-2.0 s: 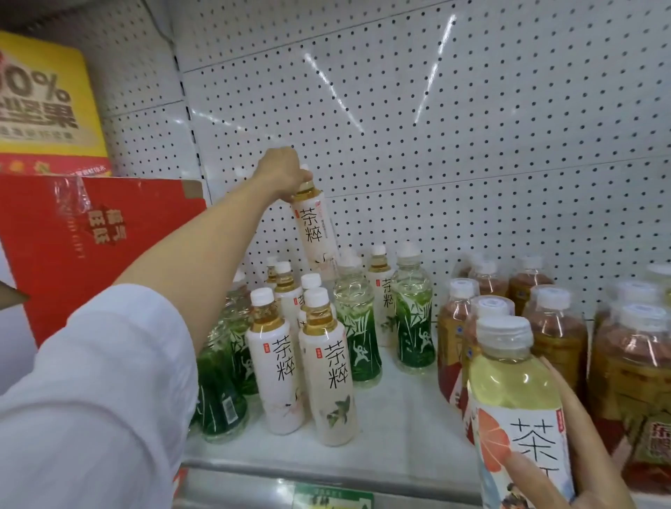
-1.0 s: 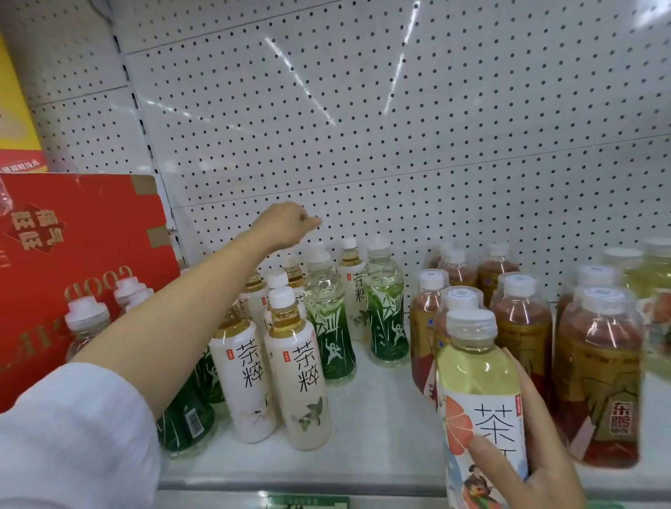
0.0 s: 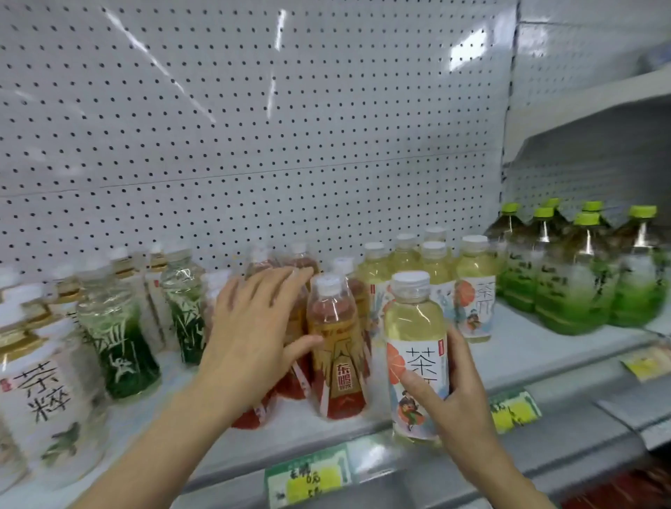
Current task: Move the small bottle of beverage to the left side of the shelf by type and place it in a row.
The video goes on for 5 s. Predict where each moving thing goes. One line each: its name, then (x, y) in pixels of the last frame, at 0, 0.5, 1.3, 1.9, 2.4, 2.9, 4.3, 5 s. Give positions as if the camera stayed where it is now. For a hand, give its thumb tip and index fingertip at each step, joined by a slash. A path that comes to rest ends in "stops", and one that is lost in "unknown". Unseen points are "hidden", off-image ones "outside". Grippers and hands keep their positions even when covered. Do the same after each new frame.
grapefruit tea bottle: (416, 357) (478, 310) (476, 307) (476, 307) hidden hidden hidden hidden
green sports drink bottle: (117, 331) (117, 331) (117, 331) (117, 331) (117, 331) (117, 331) (115, 282) outside
green sports drink bottle: (187, 310) (187, 310) (187, 310) (187, 310) (187, 310) (187, 310) (150, 313) (99, 375)
amber energy drink bottle: (252, 388) (252, 388) (245, 354) (247, 349) (252, 347) stops
amber energy drink bottle: (294, 341) (294, 341) (293, 333) (296, 328) (298, 322) stops
amber energy drink bottle: hidden hidden (220, 296) (241, 282) (244, 298) stops
amber energy drink bottle: (353, 299) (353, 299) (348, 282) (340, 273) (335, 280) stops
left hand: (325, 337)/(306, 273) (346, 347)/(312, 268) (292, 369)/(214, 300) (286, 367)/(238, 325) (228, 403)/(171, 349) (94, 410)/outside (93, 249)/(78, 235) outside
right hand: (394, 373)/(427, 313) (467, 322)/(475, 280) (330, 376)/(367, 278) (320, 353)/(356, 273) (315, 361)/(338, 291) (109, 411)/(123, 362) (114, 291)/(168, 230) (55, 367)/(134, 272)

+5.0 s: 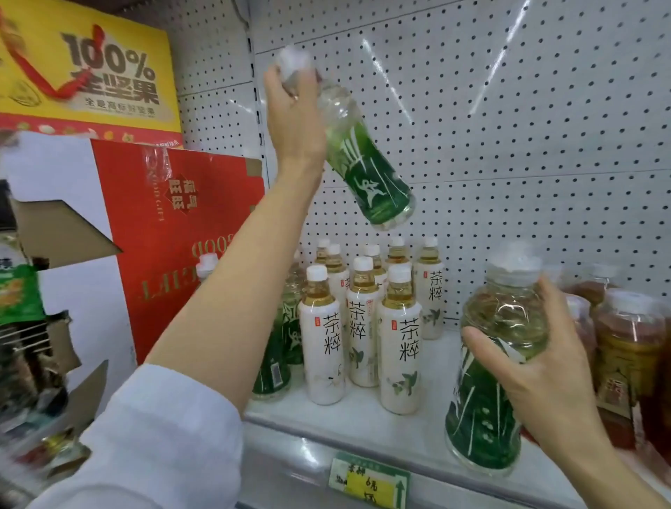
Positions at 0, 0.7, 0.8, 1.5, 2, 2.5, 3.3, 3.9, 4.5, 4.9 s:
white tea bottle with green leaf label: (399, 341) (399, 341) (399, 341) (399, 341) (399, 341) (399, 341) (439, 341) (462, 339) (449, 315) (449, 315)
white tea bottle with pink flower label: (322, 338) (322, 338) (322, 338) (322, 338) (322, 338) (322, 338) (322, 338) (343, 338) (401, 363) (474, 373)
white tea bottle with green leaf label: (363, 323) (363, 323) (363, 323) (363, 323) (363, 323) (363, 323) (363, 323) (363, 323) (363, 323) (391, 320)
green sports drink bottle: (354, 147) (276, 337) (279, 335) (255, 325) (255, 325) (262, 321) (282, 315) stops
green sports drink bottle: (498, 362) (367, 379) (351, 375) (275, 342) (240, 329) (238, 325) stops
left hand: (307, 68)/(303, 77) (270, 268)/(262, 255) (285, 270)/(272, 254) (232, 374)/(222, 303) (250, 377)/(236, 335) (257, 364)/(230, 330) (249, 360)/(217, 323) (359, 293)/(363, 270) (407, 314)/(425, 290) (417, 310)/(395, 280)
right hand: (450, 339)/(512, 271) (332, 360)/(370, 288) (321, 358)/(363, 283) (252, 320)/(301, 266) (208, 316)/(256, 278) (260, 337)/(268, 311) (411, 342)/(469, 306) (433, 347)/(496, 302) (373, 342)/(430, 274) (443, 345)/(496, 298)

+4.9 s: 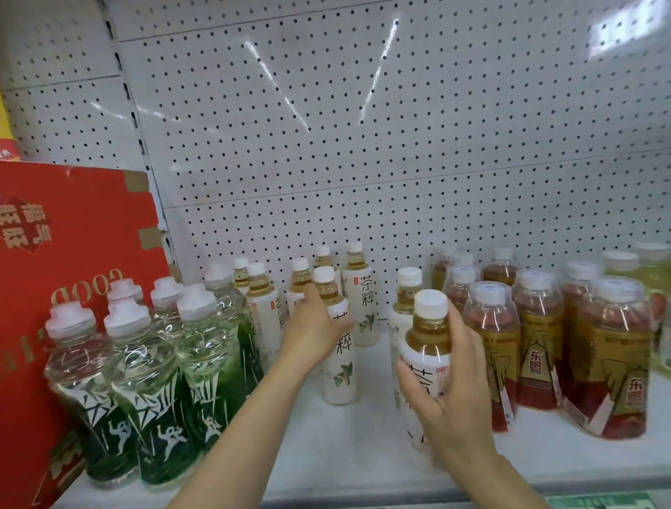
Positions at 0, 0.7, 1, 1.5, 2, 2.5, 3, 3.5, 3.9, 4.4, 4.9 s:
white tea bottle with pink flower label: (430, 378) (433, 367) (436, 369) (436, 369) (435, 368) (437, 369) (435, 368) (434, 361) stops
white tea bottle with green leaf label: (334, 338) (377, 319) stops
white tea bottle with pink flower label: (300, 296) (310, 321) (346, 313) (353, 308) (353, 308) (353, 308) (353, 308) hidden hidden hidden hidden
white tea bottle with green leaf label: (265, 315) (265, 315) (265, 315) (271, 324) (329, 325) (325, 316) stops
white tea bottle with green leaf label: (242, 283) (242, 283) (242, 283) (242, 283) (242, 283) (261, 312) (297, 340) (359, 347) (357, 338) stops
green sports drink bottle: (212, 373) (212, 373) (212, 373) (212, 373) (212, 373) (212, 373) (212, 373) (212, 373) (212, 373) (204, 374) (308, 367)
green sports drink bottle: (150, 394) (150, 394) (150, 394) (150, 394) (150, 394) (150, 394) (150, 394) (150, 394) (150, 394) (163, 388) (274, 370)
left hand: (358, 321)/(329, 292) (306, 267)/(289, 259) (349, 267)/(341, 259) (269, 280)/(258, 273) (333, 279)/(330, 273) (247, 257)/(246, 268) (293, 274)/(285, 275) (363, 305)/(357, 259) (297, 389)/(269, 338) (196, 418)/(130, 409) (292, 415)/(254, 368)
right hand: (400, 358)/(440, 298) (407, 320)/(456, 270) (397, 293)/(418, 238) (409, 298)/(413, 273) (410, 297)/(416, 273) (411, 297)/(418, 276) (416, 294)/(423, 271) (421, 327)/(446, 281) (384, 371)/(390, 322) (192, 411)/(226, 353) (285, 410)/(327, 369)

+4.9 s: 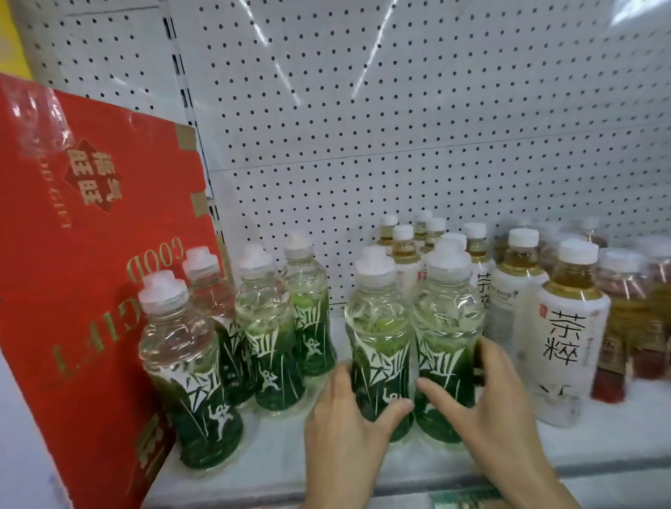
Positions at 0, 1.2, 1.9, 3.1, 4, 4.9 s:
green sports drink bottle: (448, 341) (470, 334) (470, 334) (470, 334) (291, 364) (285, 359)
green sports drink bottle: (380, 346) (407, 331) (407, 331) (406, 326) (229, 361) (211, 363)
green sports drink bottle: (189, 373) (213, 354) (240, 330) (228, 280) stops
green sports drink bottle: (268, 331) (271, 334) (295, 326) (300, 295) stops
green sports drink bottle: (220, 325) (218, 286) (252, 268) (247, 255) stops
green sports drink bottle: (308, 306) (307, 302) (307, 271) (312, 281) stops
left hand: (414, 393)/(348, 344) (261, 404)/(225, 354) (277, 379)/(259, 338) (452, 369)/(373, 311) (264, 397)/(205, 358) (345, 424)/(300, 367)
right hand: (411, 388)/(443, 344) (257, 375)/(328, 285) (267, 350)/(314, 287) (456, 374)/(523, 325) (270, 431)/(306, 351) (383, 416)/(391, 386)

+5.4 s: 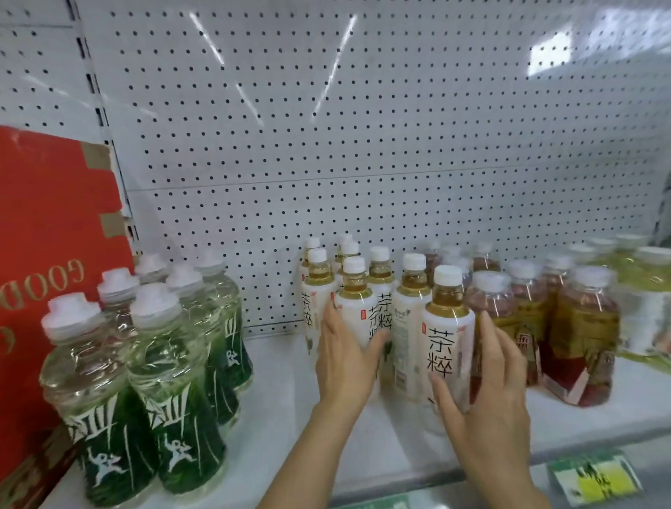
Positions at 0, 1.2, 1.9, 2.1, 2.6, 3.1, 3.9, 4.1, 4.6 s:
white tea bottle with pink flower label: (448, 346) (378, 366) (484, 359) stops
white tea bottle with green leaf label: (382, 304) (382, 304) (382, 304) (382, 304) (382, 304) (382, 304) (398, 304) (403, 290) (403, 290)
white tea bottle with pink flower label: (351, 291) (351, 291) (351, 291) (351, 291) (357, 293) (362, 285) (373, 276) stops
white tea bottle with green leaf label: (318, 299) (318, 299) (318, 299) (318, 299) (327, 299) (347, 268) stops
white tea bottle with green leaf label: (358, 325) (261, 358) (273, 350) (276, 348) (276, 348) (276, 344) (345, 314) (360, 308) (360, 308)
left hand: (392, 327)/(331, 292) (298, 368)/(228, 330) (311, 286)/(278, 246) (328, 262)/(319, 228) (321, 272)/(321, 251) (305, 271)/(277, 256) (338, 276)/(332, 258) (371, 255)/(357, 231) (432, 325)/(394, 282)
right hand: (431, 376)/(489, 314) (356, 406)/(398, 317) (457, 356)/(522, 297) (449, 252)/(453, 221) (347, 248)/(345, 241) (344, 237)/(348, 231) (370, 258)/(369, 252) (381, 239)/(380, 246) (477, 343)/(448, 261)

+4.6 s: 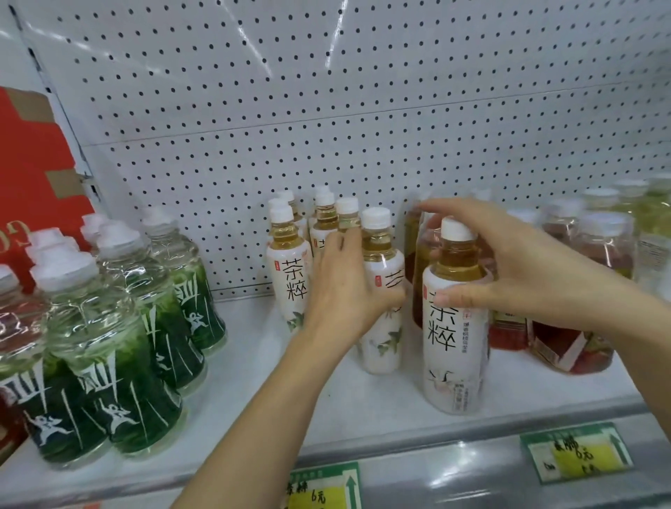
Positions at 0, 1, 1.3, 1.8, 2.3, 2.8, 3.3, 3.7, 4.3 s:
white tea bottle with green leaf label: (380, 294) (285, 310) (269, 332) (269, 335) (266, 344) stops
white tea bottle with pink flower label: (456, 320) (352, 303) (332, 318) (330, 328) (325, 337) stops
white tea bottle with green leaf label: (348, 220) (348, 220) (348, 220) (348, 220) (348, 220) (300, 270) (306, 271) stops
white tea bottle with pink flower label: (325, 231) (325, 231) (325, 231) (325, 231) (325, 231) (325, 231) (325, 231) (303, 224) (306, 244)
white tea bottle with green leaf label: (292, 215) (292, 215) (292, 215) (292, 215) (292, 215) (292, 215) (292, 215) (260, 237) (249, 226)
white tea bottle with green leaf label: (290, 273) (290, 273) (290, 273) (290, 273) (284, 261) (263, 266) (255, 267) stops
left hand: (403, 286)/(364, 238) (312, 349)/(281, 307) (299, 390)/(276, 340) (292, 398)/(274, 340) (293, 209)/(285, 202) (270, 231)/(277, 231) (275, 177)/(271, 183) (284, 203)/(288, 204) (281, 168)/(271, 175)
right hand: (431, 307)/(410, 208) (338, 348)/(356, 295) (327, 366)/(332, 307) (328, 380)/(331, 317) (348, 226)/(367, 206) (320, 259)/(311, 240) (348, 204)/(355, 202) (324, 223)/(323, 221) (337, 192)/(342, 191)

